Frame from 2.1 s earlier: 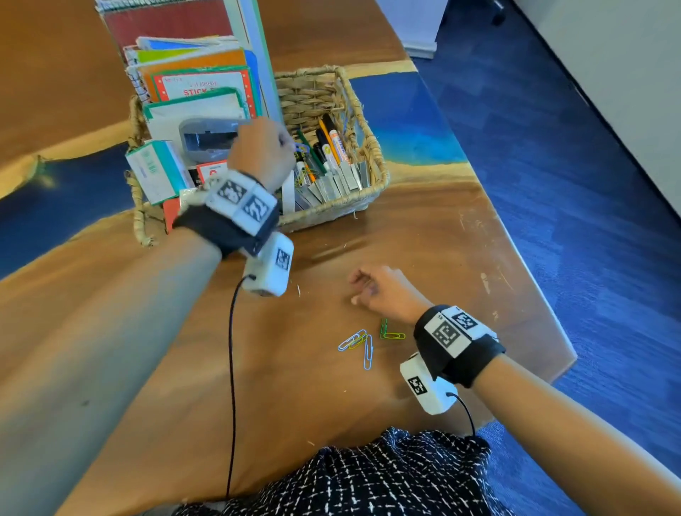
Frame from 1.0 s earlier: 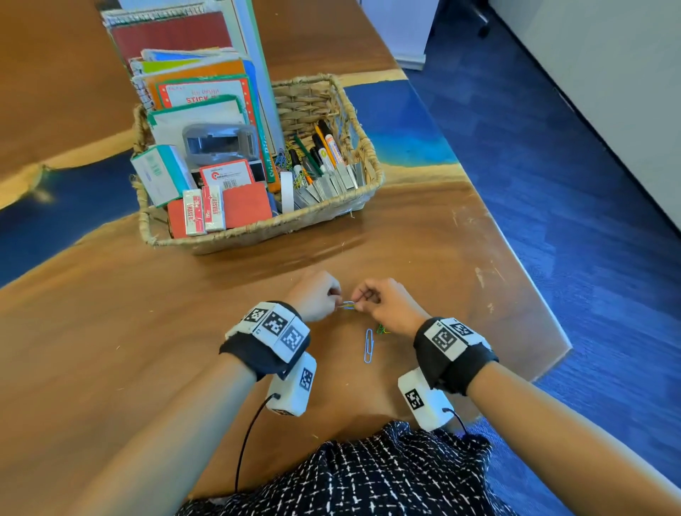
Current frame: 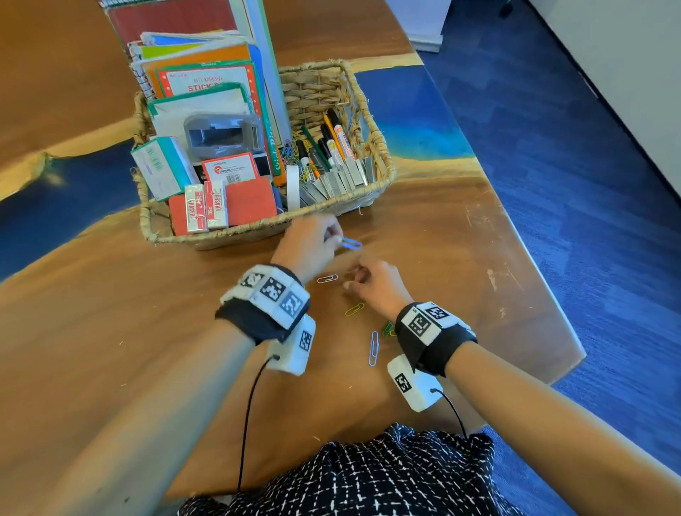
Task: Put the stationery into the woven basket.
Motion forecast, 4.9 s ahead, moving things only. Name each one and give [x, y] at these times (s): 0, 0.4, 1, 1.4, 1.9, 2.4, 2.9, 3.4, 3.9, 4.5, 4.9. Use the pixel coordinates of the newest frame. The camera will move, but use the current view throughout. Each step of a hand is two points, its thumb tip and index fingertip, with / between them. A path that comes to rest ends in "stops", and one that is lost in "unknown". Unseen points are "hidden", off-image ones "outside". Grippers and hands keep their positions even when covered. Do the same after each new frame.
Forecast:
small blue paper clip: [351, 245] [305, 122] hidden hidden hidden hidden hidden hidden hidden hidden hidden
white paper clip: [328, 279] [328, 286] [350, 265] hidden hidden hidden hidden hidden hidden hidden hidden
yellow paper clip: [354, 309] [354, 309] [354, 309] [354, 309] [352, 307] [352, 278] hidden hidden hidden hidden hidden
large light blue paper clip: [373, 348] [373, 348] [373, 348] [373, 348] [373, 348] [373, 348] [373, 348] [373, 348] [368, 308] [360, 290] hidden
green and yellow paper clip pair: [389, 330] [389, 330] [389, 330] [389, 330] [389, 330] [389, 330] [389, 330] [393, 330] [385, 317] [373, 282] [372, 283]
left hand: [339, 236]/[343, 243] [283, 111]/[289, 112] [347, 251]/[345, 257] [321, 155]/[313, 168] [307, 132]/[309, 145] [345, 272]/[343, 285] [275, 117]/[272, 128] [370, 307]/[357, 297] [362, 316]/[360, 313] [352, 288]/[346, 284] [338, 164]/[336, 168]
right hand: [345, 283]/[346, 274] [334, 283]/[332, 281] [362, 268]/[365, 246] [357, 298]/[354, 286] [360, 304]/[357, 302] [354, 280]/[355, 278] [370, 299]/[370, 290] [396, 327]/[394, 306] [393, 317]/[392, 316] [384, 283]/[382, 287] [384, 283]/[379, 287]

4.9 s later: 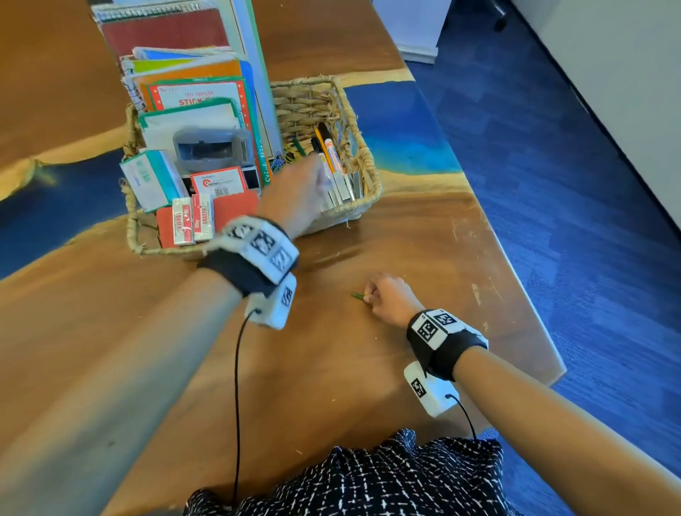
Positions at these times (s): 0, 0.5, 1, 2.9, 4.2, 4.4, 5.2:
woven basket of stationery: [252, 170] [252, 170] [252, 170] [256, 168] [356, 266] [353, 263] [408, 286]
green and yellow paper clip pair: [358, 296] [356, 287] [345, 253] hidden hidden hidden hidden
left hand: [324, 181]/[322, 184] [352, 231]/[352, 234] [340, 246]/[336, 253] [121, 189]/[130, 203] [219, 255]/[224, 268] [228, 258]/[244, 263] [302, 296]/[302, 293]
right hand: [370, 296]/[365, 299] [365, 288]/[362, 292] [354, 285]/[357, 287] [353, 141]/[359, 144] [465, 249]/[488, 241] [478, 275]/[494, 250] [545, 314]/[546, 277]

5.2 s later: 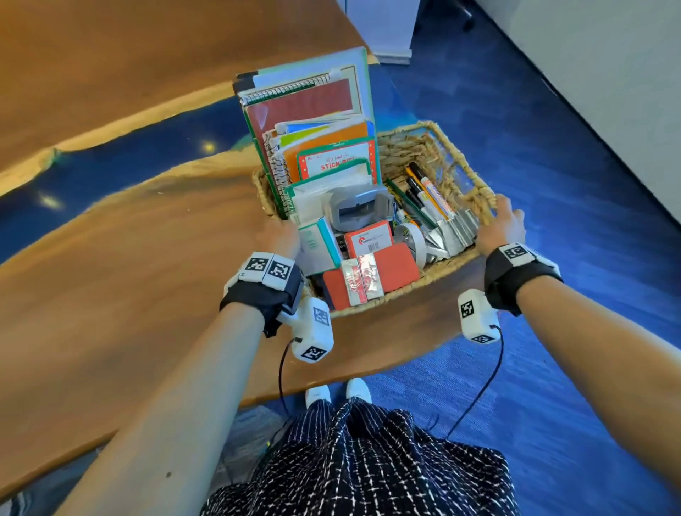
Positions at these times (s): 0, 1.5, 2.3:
woven basket of stationery: [377, 219] [425, 232] [430, 231]
left hand: [286, 229]/[287, 233] [325, 221]/[311, 213] [327, 210]/[316, 212]
right hand: [494, 231]/[494, 202] [539, 245]/[556, 231] [505, 190]/[538, 164]

